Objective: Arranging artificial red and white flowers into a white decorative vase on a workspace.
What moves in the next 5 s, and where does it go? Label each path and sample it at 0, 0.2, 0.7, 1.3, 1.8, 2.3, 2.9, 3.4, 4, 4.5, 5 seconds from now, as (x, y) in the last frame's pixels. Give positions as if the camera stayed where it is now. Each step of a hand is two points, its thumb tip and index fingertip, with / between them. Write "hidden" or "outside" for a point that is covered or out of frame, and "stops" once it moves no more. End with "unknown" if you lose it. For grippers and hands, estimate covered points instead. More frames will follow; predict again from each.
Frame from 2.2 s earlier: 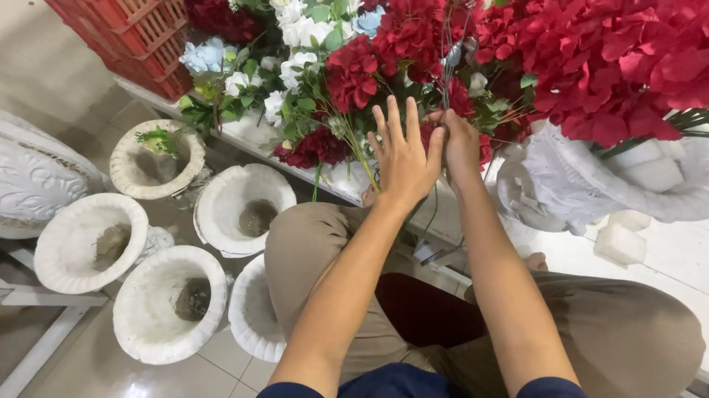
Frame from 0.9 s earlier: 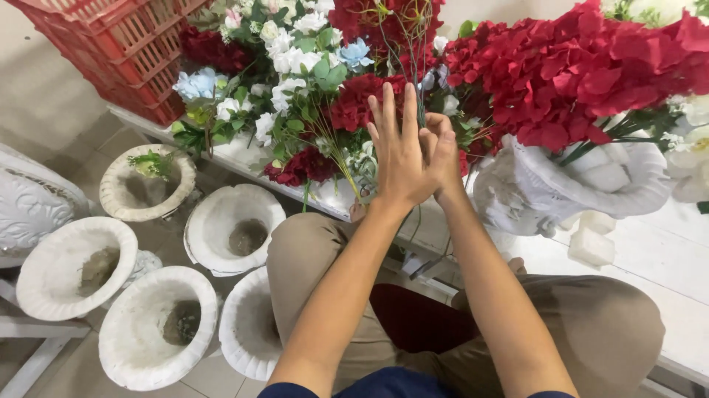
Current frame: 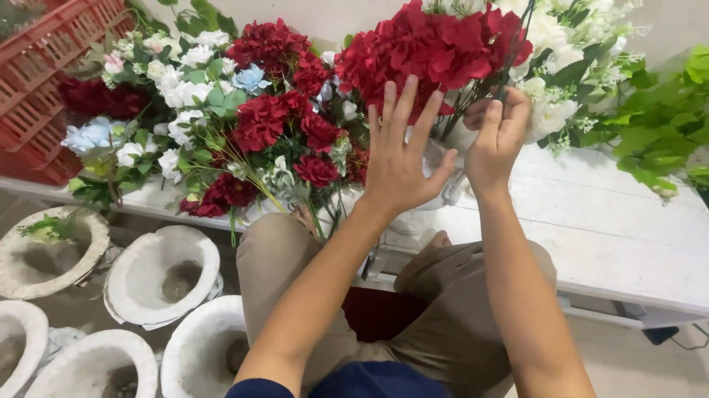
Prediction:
white decorative urn vase: (441, 177) (441, 177) (441, 177) (431, 186) (429, 188) (428, 183) (425, 194) (427, 182) (437, 180) stops
red hydrangea bunch: (518, 39) (509, 44) (496, 38) (509, 26) (526, 52) (542, 36) (474, 14) (467, 26) (509, 44) (531, 41) (578, 61)
left hand: (454, 149)/(438, 96) (457, 155)/(458, 110) (448, 146)/(436, 88) (489, 135)/(429, 50) (514, 131)/(487, 45) (536, 102)/(516, 15) (512, 111)/(493, 41) (461, 151)/(466, 122) (445, 158)/(446, 136) (442, 159)/(445, 134) (439, 152)/(440, 125)
right hand: (498, 102)/(497, 92) (483, 111)/(483, 105) (490, 90)/(484, 88) (450, 136)/(447, 136) (452, 153)/(456, 143) (453, 140)/(462, 121) (455, 136)/(469, 106) (467, 127)/(461, 111) (475, 99)/(471, 102) (486, 96)/(481, 97) (488, 95)/(482, 93)

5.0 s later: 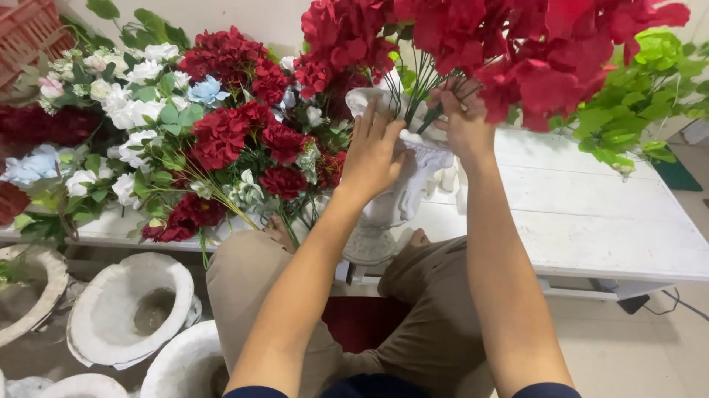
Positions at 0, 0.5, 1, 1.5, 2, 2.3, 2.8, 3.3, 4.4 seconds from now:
red hydrangea bunch: (526, 53) (504, 41) (494, 61) (494, 59) (468, 58) (474, 55) (445, 96) stops
left hand: (404, 152)/(402, 124) (410, 150)/(417, 124) (419, 149)/(414, 117) (421, 154)/(413, 122) (414, 149)/(411, 122) (416, 151)/(412, 123) (409, 144)/(412, 102) (425, 133)/(387, 76) (386, 157)/(355, 96)
right hand: (446, 91)/(440, 90) (444, 82)/(437, 86) (427, 108)/(425, 105) (424, 122)/(428, 112) (418, 104)/(431, 102) (419, 104)/(427, 115) (409, 155)/(420, 130) (421, 139)/(416, 120) (382, 155)/(384, 145)

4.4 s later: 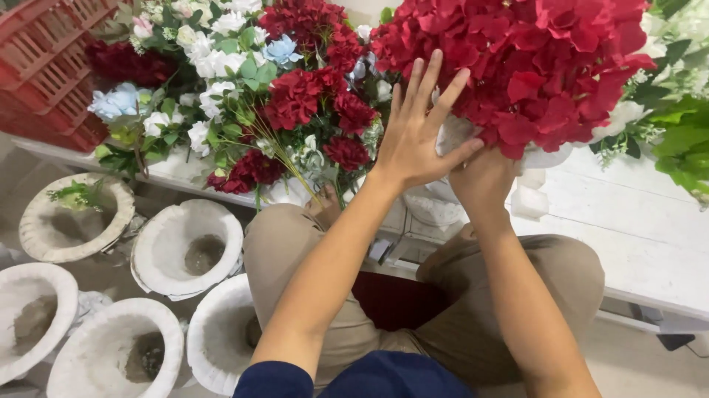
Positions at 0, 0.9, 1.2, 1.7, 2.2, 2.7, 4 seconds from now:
red flower bunch with green stem: (316, 108) (316, 108) (320, 107) (304, 66) (300, 36) (267, 24) (288, 33)
left hand: (482, 143)/(466, 73) (323, 133)/(277, 110) (321, 137)/(275, 114) (328, 131)/(281, 104) (321, 114)/(278, 91) (322, 122)/(309, 99) (326, 126)/(320, 104)
right hand: (469, 141)/(472, 131) (312, 146)/(328, 124) (327, 149)/(338, 138) (331, 106)/(333, 106) (340, 69)/(336, 69) (313, 84)/(311, 80) (305, 93)/(326, 85)

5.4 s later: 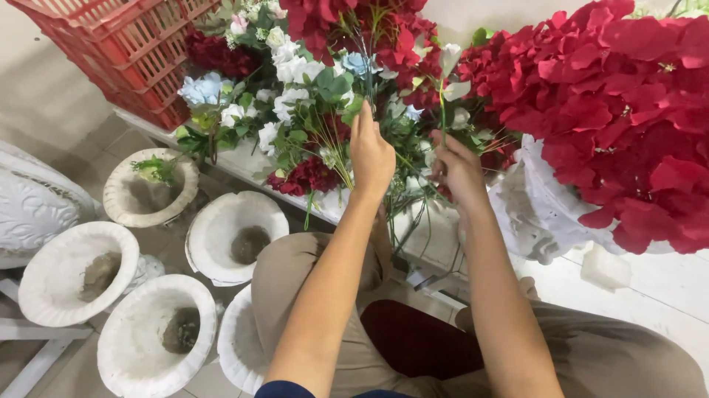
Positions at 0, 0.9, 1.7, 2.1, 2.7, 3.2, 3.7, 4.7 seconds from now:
white decorative urn vase: (548, 205) (548, 205) (548, 205) (548, 205) (542, 228) (546, 226) (522, 212) (537, 198)
red flower bunch with green stem: (360, 33) (420, 3) outside outside outside outside outside outside
white lily stem: (443, 83) hidden (417, 110) stops
left hand: (373, 127)/(365, 102) (421, 131)/(423, 86) outside outside outside (707, 191)/outside outside (647, 211)/(647, 207)
right hand: (440, 148)/(435, 133) (431, 115)/(418, 100) outside outside outside outside outside outside

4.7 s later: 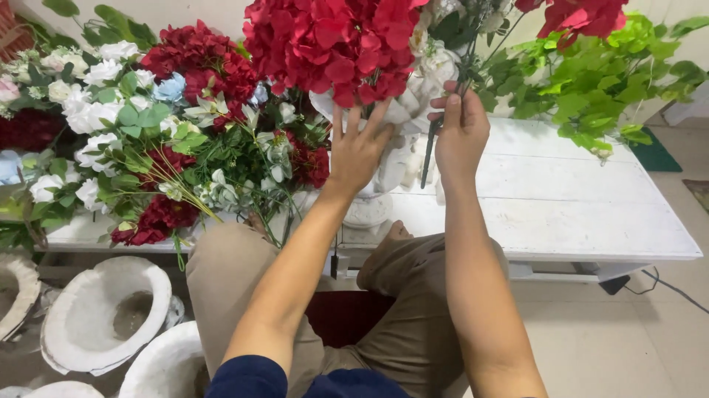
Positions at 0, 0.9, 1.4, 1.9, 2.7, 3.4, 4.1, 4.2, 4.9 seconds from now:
white decorative urn vase: (379, 155) (362, 146) (369, 139) (363, 138) (332, 137) (332, 139) (361, 156) (363, 160) (369, 156)
red flower bunch with green stem: (532, 22) (496, 30) (536, 20) (522, 46) (553, 51) (488, 37) (522, 51) (523, 57) (568, 51)
left hand: (392, 128)/(392, 124) (362, 132)/(366, 102) (353, 127)/(366, 113) (353, 128)/(358, 102) (362, 123)/(363, 109) (351, 132)/(348, 116) (371, 137)/(375, 119) (364, 137)/(371, 118) (356, 143)/(358, 94)
right hand: (457, 98)/(445, 88) (418, 84)/(412, 74) (447, 85)/(440, 74) (431, 98)/(426, 93) (448, 97)/(443, 88) (411, 95)/(416, 84) (432, 96)/(439, 85) (435, 97)/(442, 87) (471, 77)/(490, 70)

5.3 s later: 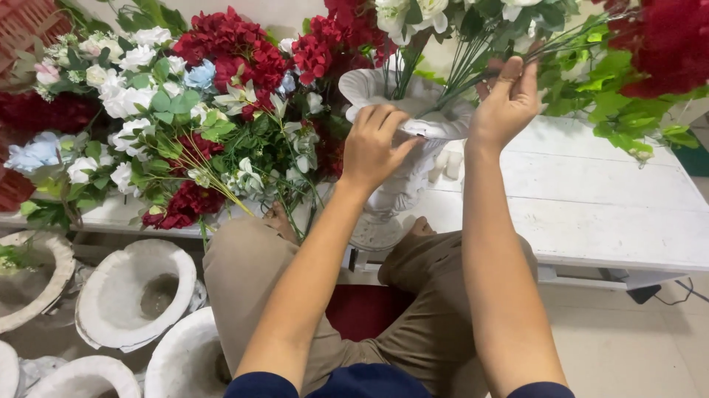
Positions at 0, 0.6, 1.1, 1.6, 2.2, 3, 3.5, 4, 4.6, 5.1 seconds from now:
red flower bunch with green stem: (642, 44) (645, 44) (651, 46) (607, 28) (579, 43) (619, 57) (568, 52) (518, 62) (517, 49) (522, 48)
left hand: (420, 139)/(405, 117) (422, 142)/(410, 122) (425, 146)/(410, 129) (427, 147)/(414, 130) (423, 142)/(415, 126) (424, 141)/(410, 124) (426, 139)/(417, 125) (424, 133)/(419, 114) (419, 139)/(417, 120) (421, 137)/(413, 120)
right hand: (519, 58)/(529, 46) (495, 61)/(491, 51) (496, 58)/(490, 53) (465, 69)/(457, 69) (441, 85)/(441, 93) (473, 54)/(474, 56) (439, 83)/(443, 95) (423, 108)/(434, 109) (434, 91)/(435, 90) (481, 76)/(461, 66)

